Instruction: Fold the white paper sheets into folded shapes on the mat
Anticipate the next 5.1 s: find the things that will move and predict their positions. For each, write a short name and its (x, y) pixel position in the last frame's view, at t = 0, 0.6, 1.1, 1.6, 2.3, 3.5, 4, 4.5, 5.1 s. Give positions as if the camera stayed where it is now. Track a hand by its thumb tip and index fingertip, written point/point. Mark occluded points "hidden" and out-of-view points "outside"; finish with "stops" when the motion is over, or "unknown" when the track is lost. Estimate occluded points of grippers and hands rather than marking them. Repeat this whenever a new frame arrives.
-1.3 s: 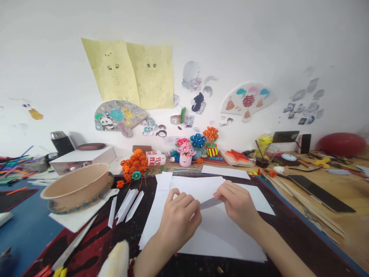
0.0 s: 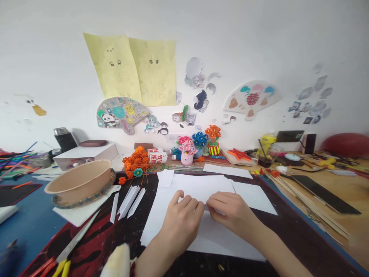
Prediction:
small creased white paper sheet: (206, 207) (206, 204) (204, 197) (205, 195) (203, 197) (202, 188) (202, 192) (209, 219) (203, 205)
left hand: (197, 207)/(199, 216) (193, 206)/(197, 214) (189, 202)/(193, 212) (189, 203)/(194, 213) (191, 199)/(196, 206) (187, 196)/(193, 200) (203, 204)/(200, 220) (204, 207)/(206, 194) (198, 204)/(199, 211)
right hand: (210, 205)/(212, 214) (213, 201)/(213, 211) (218, 195)/(218, 204) (227, 189)/(225, 196) (211, 197)/(210, 200) (220, 184)/(224, 191) (216, 185)/(205, 185) (202, 210)/(201, 220) (204, 206)/(204, 213)

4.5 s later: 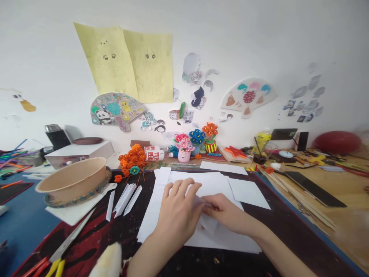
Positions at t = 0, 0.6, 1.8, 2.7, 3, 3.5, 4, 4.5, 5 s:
small creased white paper sheet: (205, 215) (200, 202) (201, 198) (201, 192) (201, 192) (199, 189) (200, 187) (202, 191) (204, 196)
left hand: (200, 203)/(202, 191) (194, 201)/(196, 208) (193, 197)/(194, 197) (186, 197)/(189, 203) (186, 198)/(189, 204) (185, 190)/(188, 196) (186, 189)/(187, 193) (196, 200)/(198, 183) (204, 209)/(201, 187)
right hand: (199, 206)/(198, 216) (200, 202)/(200, 209) (210, 195)/(207, 200) (214, 190)/(211, 194) (216, 188)/(212, 192) (210, 195)/(207, 191) (206, 201)/(206, 202) (203, 193)/(204, 209) (209, 203)/(206, 206)

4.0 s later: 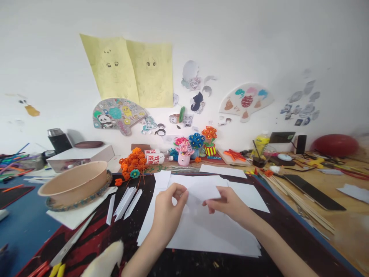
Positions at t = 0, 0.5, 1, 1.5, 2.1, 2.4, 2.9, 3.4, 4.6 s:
small creased white paper sheet: (199, 190) (202, 193) (203, 199) (206, 196) (203, 197) (195, 195) (203, 233) (202, 230) (206, 234)
left hand: (186, 192)/(187, 196) (196, 202)/(197, 186) (204, 211)/(201, 190) (205, 211)/(207, 191) (198, 203)/(200, 188) (192, 194)/(196, 190) (200, 204)/(199, 207) (197, 205)/(199, 209) (202, 201)/(202, 213)
right hand: (205, 204)/(205, 205) (203, 196)/(204, 212) (208, 205)/(205, 209) (203, 208)/(205, 207) (206, 200)/(204, 202) (208, 193)/(213, 198) (202, 207)/(204, 213) (201, 205)/(201, 211) (203, 203)/(203, 212)

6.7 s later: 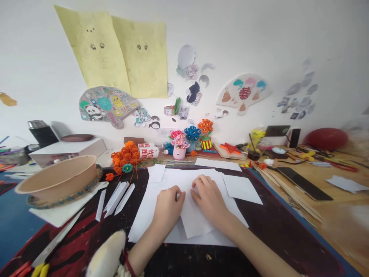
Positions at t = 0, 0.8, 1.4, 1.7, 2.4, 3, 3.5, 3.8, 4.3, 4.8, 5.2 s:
small creased white paper sheet: (189, 211) (188, 209) (188, 211) (188, 210) (187, 209) (188, 205) (188, 205) (188, 206) (190, 206) (189, 206) (192, 201)
left hand: (182, 194)/(182, 202) (180, 196)/(180, 206) (180, 200)/(176, 213) (181, 200)/(176, 215) (178, 200)/(177, 212) (182, 195)/(177, 208) (180, 201)/(177, 215) (183, 204)/(178, 220) stops
right hand: (195, 190)/(193, 191) (195, 190)/(190, 181) (195, 192)/(191, 182) (196, 192)/(191, 181) (197, 194)/(191, 185) (197, 194)/(191, 185) stops

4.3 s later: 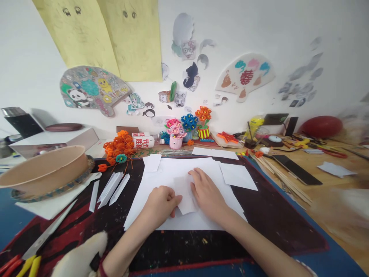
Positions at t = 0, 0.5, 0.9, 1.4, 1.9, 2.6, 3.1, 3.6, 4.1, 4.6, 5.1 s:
small creased white paper sheet: (186, 195) (186, 195) (188, 191) (186, 168) (186, 213) (189, 210) (192, 217) (189, 215) (192, 196) (189, 198) (190, 199)
left hand: (181, 196)/(174, 209) (180, 196)/(174, 209) (181, 195)/(176, 207) (176, 180)/(173, 192) (190, 197)/(185, 177) (183, 189)/(185, 194) (185, 194)/(187, 198) (183, 188)/(185, 192) (180, 185)/(178, 195) (185, 182)/(188, 184) (184, 181)/(185, 184)
right hand: (194, 183)/(189, 175) (194, 184)/(189, 174) (194, 183)/(190, 173) (194, 180)/(191, 167) (191, 204)/(206, 208) (190, 188)/(189, 197) (189, 192)/(190, 201) (190, 188)/(190, 196) (196, 176)/(196, 182) (194, 178)/(193, 171) (195, 178)/(194, 168)

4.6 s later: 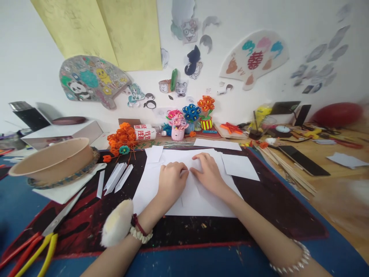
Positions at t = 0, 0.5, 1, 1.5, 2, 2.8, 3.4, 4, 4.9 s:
left hand: (185, 172)/(188, 174) (184, 171)/(185, 174) (182, 171)/(182, 179) (182, 172)/(182, 180) (183, 175)/(178, 182) (181, 175)/(178, 183) stops
right hand: (194, 168)/(193, 161) (196, 168)/(195, 159) (195, 169)/(193, 161) (195, 169)/(193, 162) (195, 171)/(195, 163) (195, 174)/(195, 159) stops

